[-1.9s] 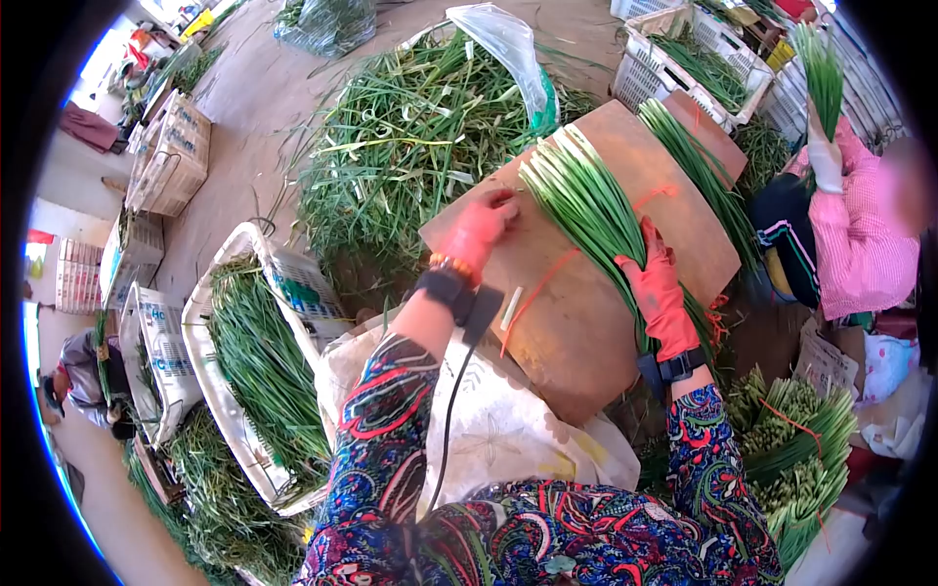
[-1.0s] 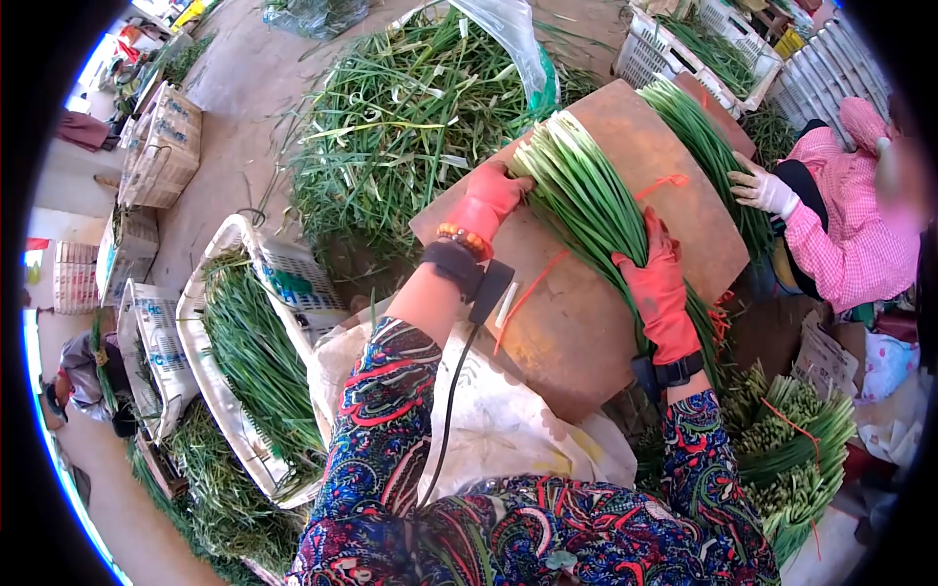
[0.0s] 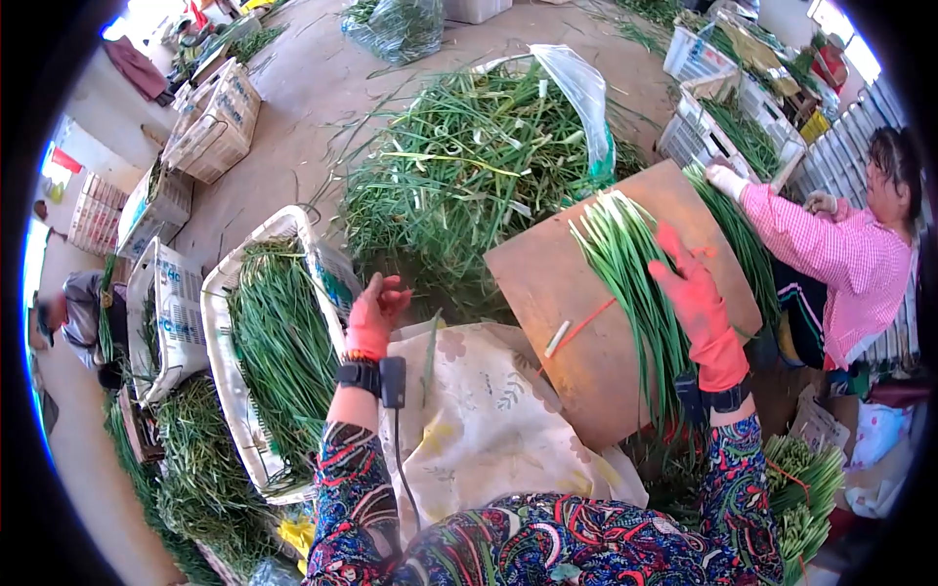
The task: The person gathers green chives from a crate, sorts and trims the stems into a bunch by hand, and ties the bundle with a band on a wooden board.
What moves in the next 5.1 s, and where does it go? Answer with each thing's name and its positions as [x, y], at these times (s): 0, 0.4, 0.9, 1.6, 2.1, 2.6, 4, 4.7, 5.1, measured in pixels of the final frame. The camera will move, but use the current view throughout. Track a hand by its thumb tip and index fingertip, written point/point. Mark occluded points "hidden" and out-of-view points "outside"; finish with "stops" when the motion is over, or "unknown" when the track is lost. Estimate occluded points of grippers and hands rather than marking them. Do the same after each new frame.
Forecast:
small handful of chive stalks: hidden hidden hidden [463, 102] [345, 242] [354, 225] [389, 420] [367, 482] [503, 465]
left hand: [376, 276]/[393, 279] [384, 278]/[394, 271] [390, 259]/[402, 252] [399, 259]/[411, 249] [366, 262]/[372, 253] [367, 252]/[378, 249] [368, 475]/[369, 437] [305, 499]/[315, 465] [383, 453]/[392, 448]
right hand: [653, 272]/[661, 231] [536, 144]/[537, 143] [541, 144]/[548, 141] [490, 130]/[483, 130] [399, 167]/[397, 165] [429, 113]/[435, 109] [382, 355]/[359, 355] [388, 498]/[346, 440] [582, 477]/[585, 454]

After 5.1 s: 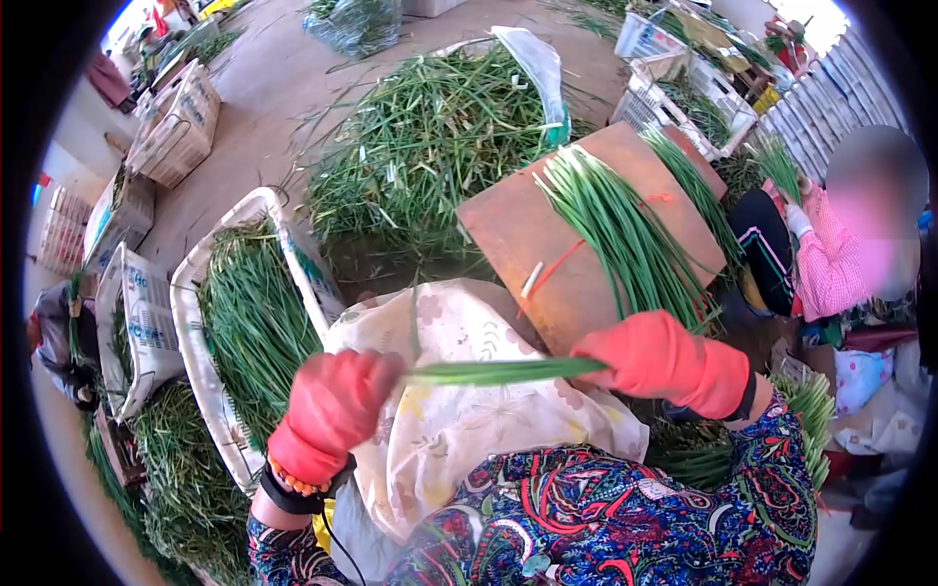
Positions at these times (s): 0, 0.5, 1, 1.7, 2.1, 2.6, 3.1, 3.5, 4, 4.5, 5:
large bunch of green chives: hidden hidden hidden hidden hidden hidden [287, 353] [276, 337] [284, 338] [276, 351] [259, 351]
left hand: [379, 376]/[389, 369] [291, 382]/[292, 373] [289, 426]/[290, 414] [302, 437]/[307, 434] [349, 384]/[333, 389] [357, 379]/[316, 378] [316, 395]/[285, 383] [313, 380]/[293, 367] [288, 466]/[274, 479] [330, 460]/[321, 464] [323, 489]/[318, 485]
right hand: [585, 379]/[584, 356] [629, 207]/[641, 208] [630, 220]/[639, 216] [313, 381]/[299, 369] [326, 392]/[324, 388] [320, 388]/[326, 392] [299, 352]/[302, 366] [283, 366]/[284, 382] [297, 369]/[300, 373] [287, 377]/[289, 389] [262, 374]/[266, 394]

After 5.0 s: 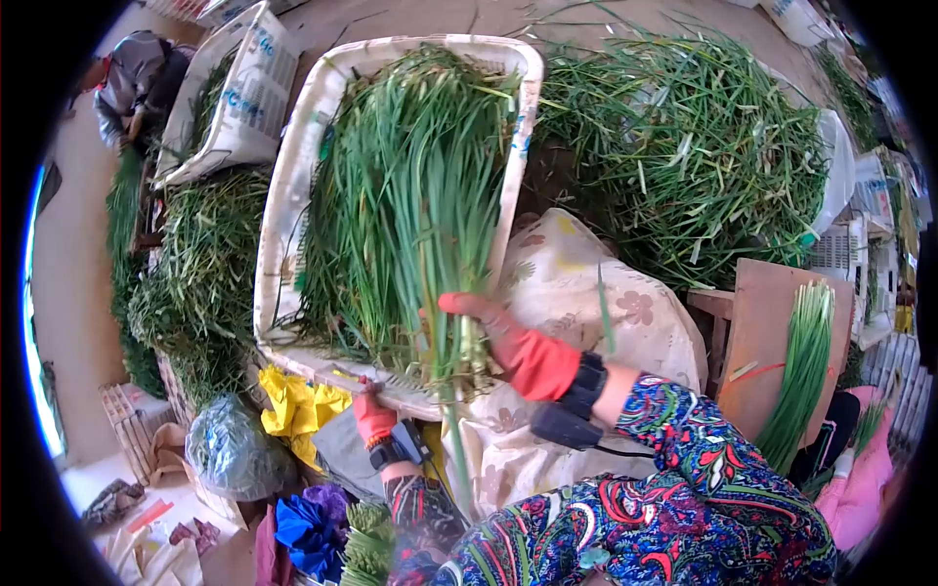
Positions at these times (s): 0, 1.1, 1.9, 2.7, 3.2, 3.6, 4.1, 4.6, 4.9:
large bunch of green chives: [454, 256] [663, 452] [609, 360] [565, 287] [606, 261] [602, 207] [621, 175] [597, 321] [564, 342]
left hand: [373, 386]/[368, 377] [573, 484]/[587, 433] [605, 351]/[586, 334] [584, 223]/[585, 232] [617, 232]/[621, 244] [621, 161]/[607, 147] [628, 250]/[608, 209] [508, 465]/[511, 438] [483, 450]/[483, 430]
right hand: [451, 299]/[426, 315] [676, 471]/[632, 478] [687, 346]/[644, 327] [610, 199]/[592, 212] [598, 240]/[587, 244] [602, 134]/[592, 135] [644, 144]/[620, 132] [763, 225]/[731, 226] [685, 229]/[670, 232]

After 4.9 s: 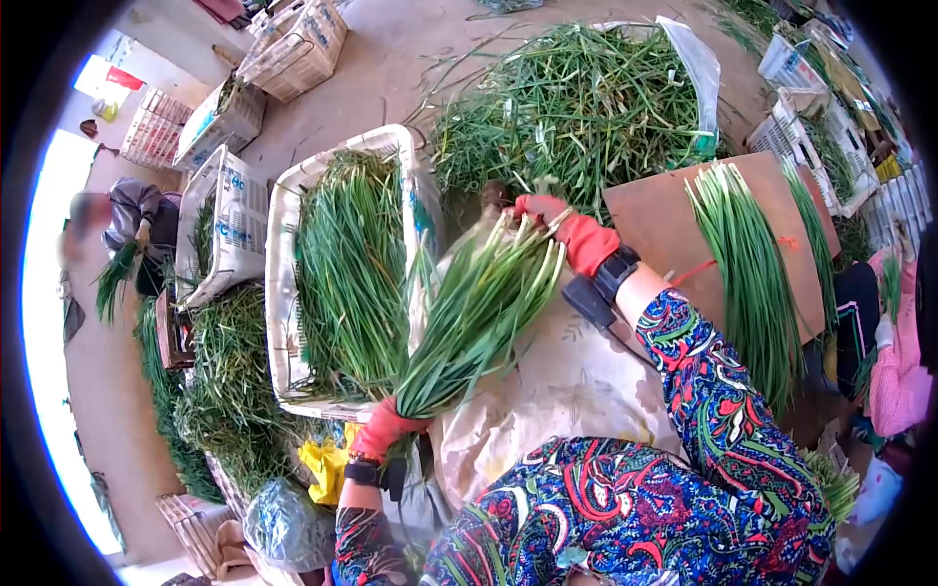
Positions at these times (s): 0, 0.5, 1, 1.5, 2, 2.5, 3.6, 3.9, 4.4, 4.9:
large bunch of green chives: [469, 319] [456, 317] [457, 322] [460, 318] [456, 324] [456, 319] [443, 320] stops
left hand: [429, 421]/[427, 405] [436, 418]/[433, 412] [430, 425]/[427, 404] [432, 424]/[428, 406] [429, 427]/[427, 402] [436, 423]/[433, 417] [433, 430]/[439, 421] stops
right hand: [523, 194]/[514, 203] [644, 23]/[627, 25] [504, 249]/[506, 247] [520, 203]/[496, 164] [485, 254]/[480, 251] [526, 209]/[518, 183] [591, 148]/[579, 129] [493, 269]/[493, 237] [482, 244]/[480, 242] [469, 273]/[481, 278]

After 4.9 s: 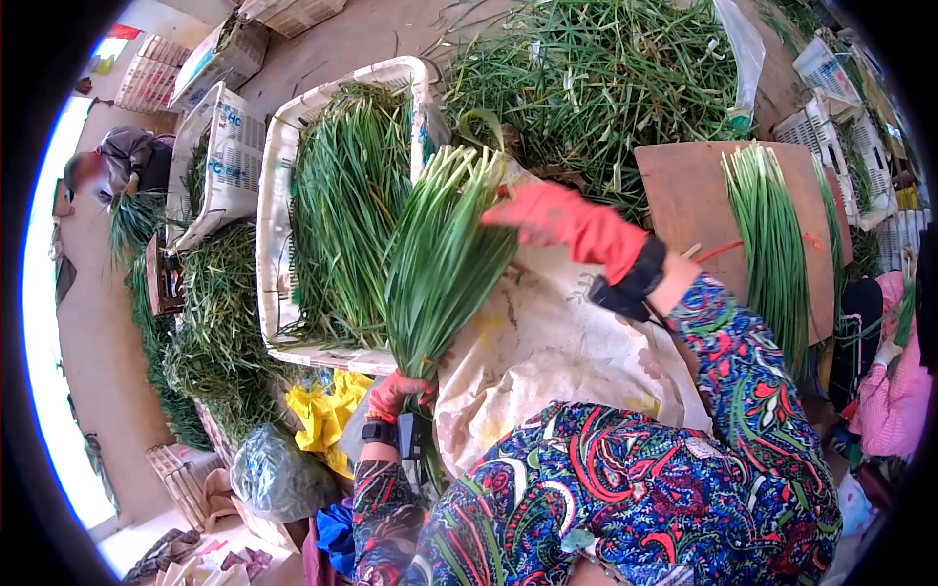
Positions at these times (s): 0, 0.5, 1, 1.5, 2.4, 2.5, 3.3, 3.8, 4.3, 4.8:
right hand: [489, 219]/[499, 226] [528, 147]/[530, 160] [518, 198]/[522, 193] [538, 140]/[544, 153] [472, 171]/[480, 195] [469, 171]/[476, 191] [582, 157]/[573, 132] [654, 72]/[664, 60] [475, 209]/[458, 200] [504, 193]/[492, 198]

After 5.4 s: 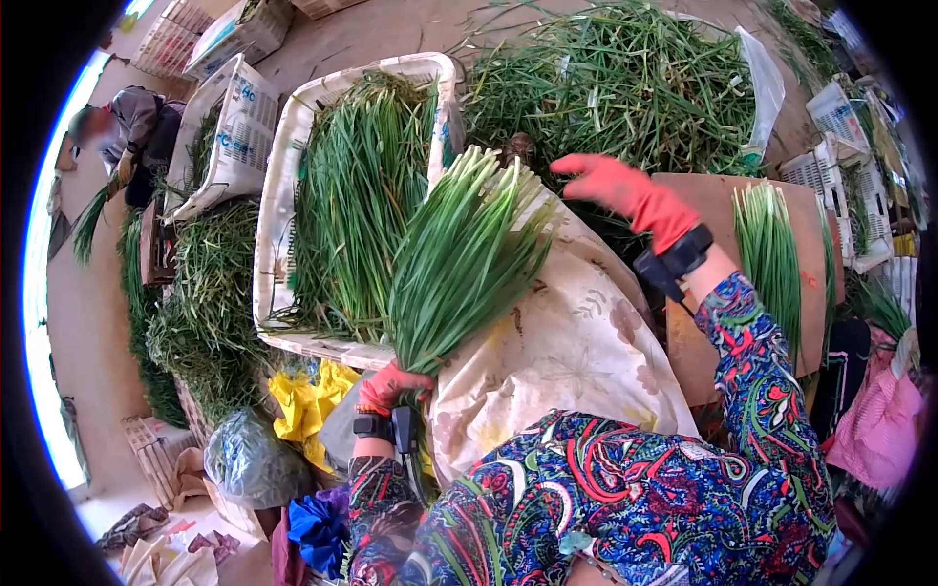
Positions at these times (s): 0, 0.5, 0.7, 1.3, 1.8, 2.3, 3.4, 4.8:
large bunch of green chives: [457, 267] [453, 268] [461, 268] [474, 281] [474, 275] [453, 273] [506, 339] [519, 339]
left hand: [429, 385]/[438, 367] [428, 385]/[433, 366] [426, 382]/[431, 360] [415, 377]/[412, 359] [414, 377]/[412, 355] [368, 326]/[370, 299] [421, 336]/[432, 290] [447, 393]/[474, 371]
right hand: [574, 180]/[562, 158] [664, 91]/[662, 83] [626, 110]/[643, 99] [583, 152]/[564, 113] [513, 151]/[499, 151] [628, 133]/[625, 132] [600, 271]/[541, 285] [600, 255]/[580, 207]

